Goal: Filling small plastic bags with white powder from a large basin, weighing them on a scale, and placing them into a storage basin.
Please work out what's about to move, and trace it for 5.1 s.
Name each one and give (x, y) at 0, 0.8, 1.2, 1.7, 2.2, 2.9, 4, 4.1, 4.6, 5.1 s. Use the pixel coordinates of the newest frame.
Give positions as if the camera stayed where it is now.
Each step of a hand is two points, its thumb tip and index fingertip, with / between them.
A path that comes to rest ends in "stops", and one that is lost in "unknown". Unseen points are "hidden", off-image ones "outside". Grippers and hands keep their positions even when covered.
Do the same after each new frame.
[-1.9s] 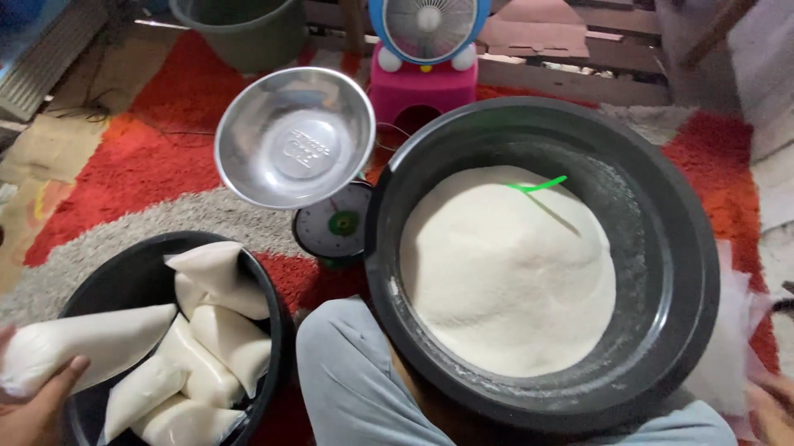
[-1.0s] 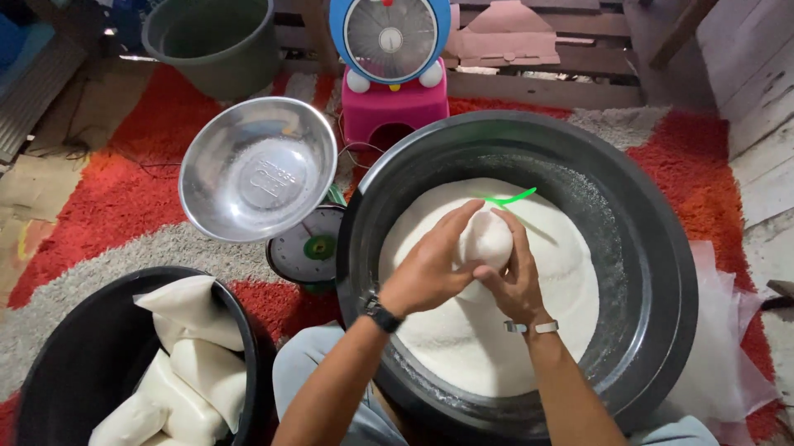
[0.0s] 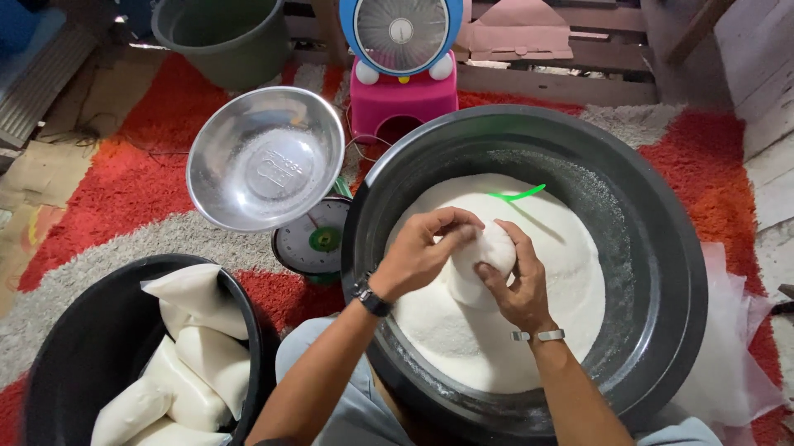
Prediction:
clear plastic powder bag: (484, 260) (489, 263) (485, 267) (475, 279) (470, 284) (478, 286) stops
left hand: (473, 229)/(482, 225) (468, 248)/(474, 240) (471, 250)/(476, 246) (468, 248)/(476, 244) (467, 246)/(472, 242) (477, 249)/(478, 246) (482, 257)/(479, 255) (479, 253)/(478, 252) (468, 252)/(483, 240) (477, 253)/(480, 250)
right hand: (476, 269)/(498, 224) (471, 269)/(501, 227) (484, 270)/(501, 230) (481, 250)/(481, 245) (481, 241)/(480, 244) (496, 243)/(493, 244) (494, 252)/(489, 251) (500, 249)/(493, 245) (500, 250)/(499, 248) (499, 268)/(504, 270)

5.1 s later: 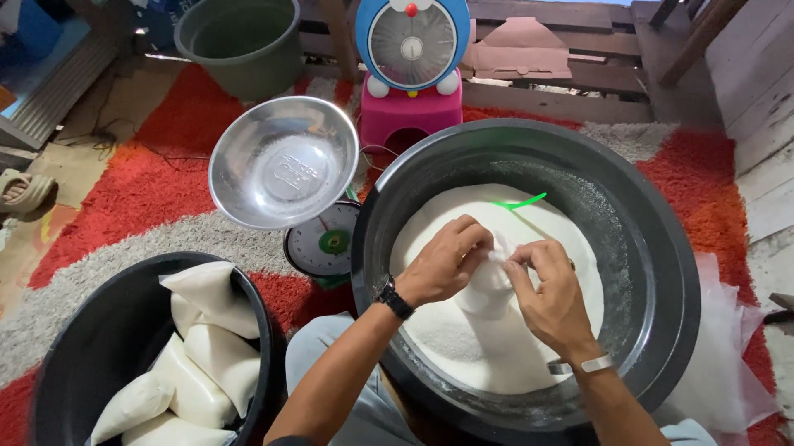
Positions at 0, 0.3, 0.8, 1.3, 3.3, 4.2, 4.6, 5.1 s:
clear plastic powder bag: (488, 280) (491, 282) (490, 285) (488, 284) (545, 250) (623, 222) (626, 224) (604, 211)
left hand: (486, 249)/(488, 247) (477, 252)/(480, 248) (489, 251)/(499, 243) (481, 248)/(498, 245) (523, 190)/(527, 179) (509, 213)/(508, 213) (517, 223)/(513, 224) (497, 238)/(496, 240)
right hand: (506, 263)/(511, 266) (528, 276)/(524, 273) (513, 262)/(513, 255) (513, 270)/(502, 259) (582, 276)/(606, 253) (686, 172)/(712, 176) (695, 158)/(714, 173) (630, 151)/(685, 165)

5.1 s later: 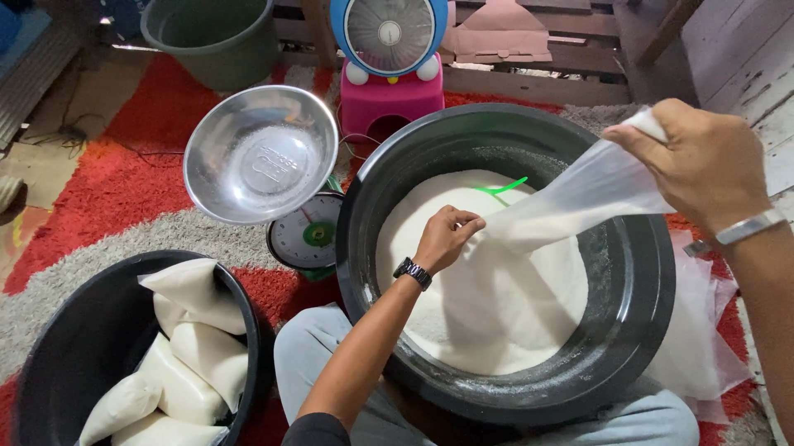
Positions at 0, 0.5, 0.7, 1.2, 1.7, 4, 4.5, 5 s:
clear plastic powder bag: (583, 192) (527, 208) (525, 210) (503, 239) (513, 218) hidden hidden hidden
clear plastic powder bag: (120, 408) (120, 408) (120, 408) (120, 408) (120, 408) (120, 408) (129, 382) (115, 317)
left hand: (480, 223)/(479, 225) (503, 254)/(487, 198) (509, 227)/(505, 221) (477, 217)/(484, 215) (464, 213)/(469, 208) (141, 374)/(112, 346) (143, 397)/(116, 369) (121, 348)/(54, 307)
right hand: (608, 130)/(661, 143) (512, 170)/(554, 160) (505, 175)/(526, 160) (551, 209)/(558, 201) (561, 216)/(559, 208) unknown

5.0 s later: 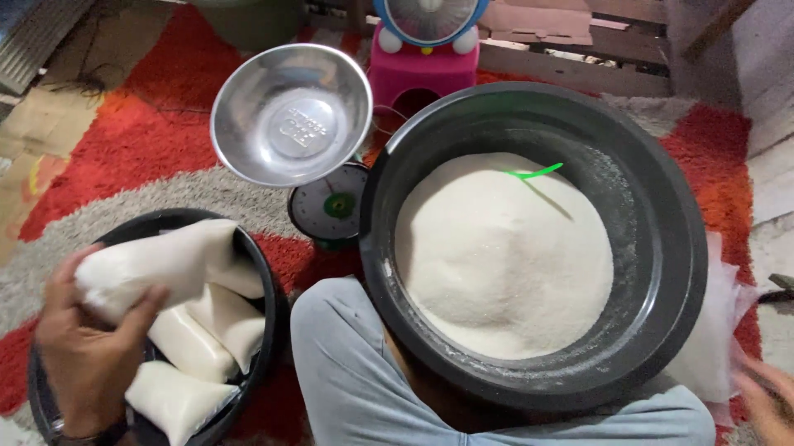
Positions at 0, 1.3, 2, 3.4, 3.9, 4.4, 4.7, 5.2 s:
clear plastic powder bag: (155, 266) (539, 214) (537, 217) (538, 229) (540, 230) (539, 221) (541, 234) (543, 213)
left hand: (167, 297)/(104, 249) (537, 193)/(543, 191) (528, 212)/(532, 206) (533, 215)/(540, 209) (535, 223)/(541, 212) (526, 209)/(532, 195) (533, 217)/(537, 210) (525, 207)/(527, 196)
right hand: (714, 373)/(715, 345) (509, 234)/(544, 193) (505, 236)/(541, 195) (551, 216)/(549, 211) (561, 208)/(557, 209) (566, 211)/(561, 206) (551, 217)/(554, 211) (589, 190)/(592, 185)

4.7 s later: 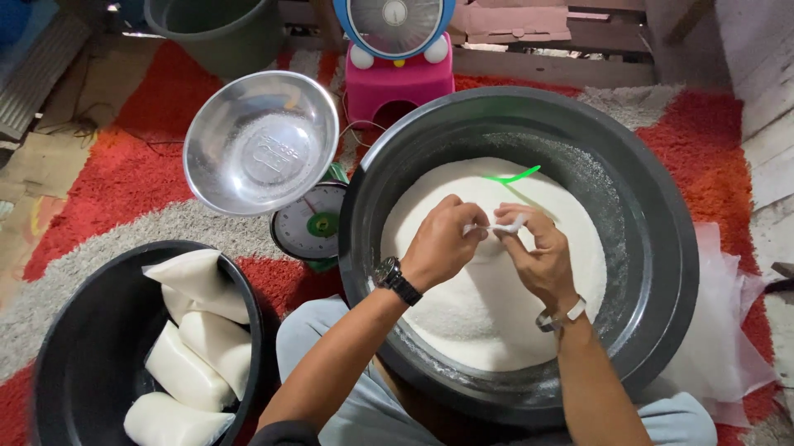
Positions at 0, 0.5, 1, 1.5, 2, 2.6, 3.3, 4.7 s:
clear plastic powder bag: (489, 248) (483, 228) (531, 230) (548, 227) (546, 209) (542, 196) (525, 194) (518, 189)
left hand: (478, 231)/(482, 224) (463, 224)/(464, 213) (527, 216)/(530, 177) (573, 194)/(579, 181) (469, 199)/(472, 194) (469, 207)/(470, 208) (468, 216)/(467, 218) (459, 206)/(462, 186)
right hand: (496, 230)/(497, 224) (524, 202)/(526, 196) (536, 193)/(527, 190) (571, 229)/(542, 212) (578, 204)/(601, 181) (578, 163)/(584, 157) (556, 168)/(551, 149) (579, 174)/(576, 156)

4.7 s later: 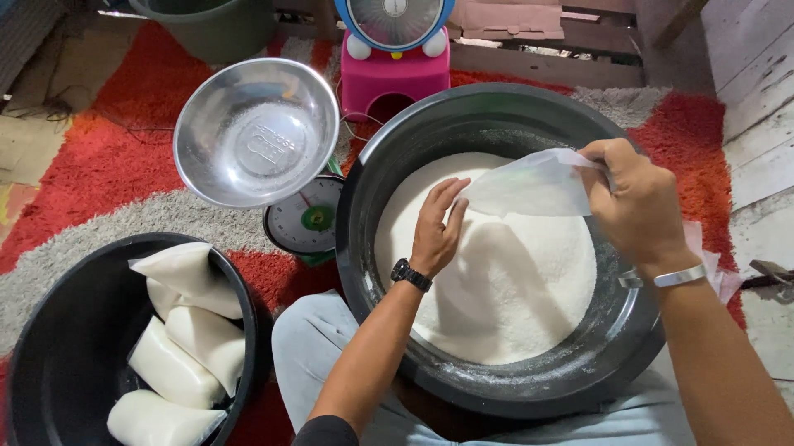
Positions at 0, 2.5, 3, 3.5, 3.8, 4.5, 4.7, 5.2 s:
clear plastic powder bag: (176, 265) (157, 275) (253, 246) (409, 241) (457, 232) (504, 217) stops
left hand: (464, 203)/(467, 183) (196, 269)/(127, 273) (228, 259)/(241, 244) (384, 230)/(396, 226) (426, 211)/(458, 229) (487, 231)/(500, 213) (491, 219)/(507, 209) (496, 215)/(501, 212)

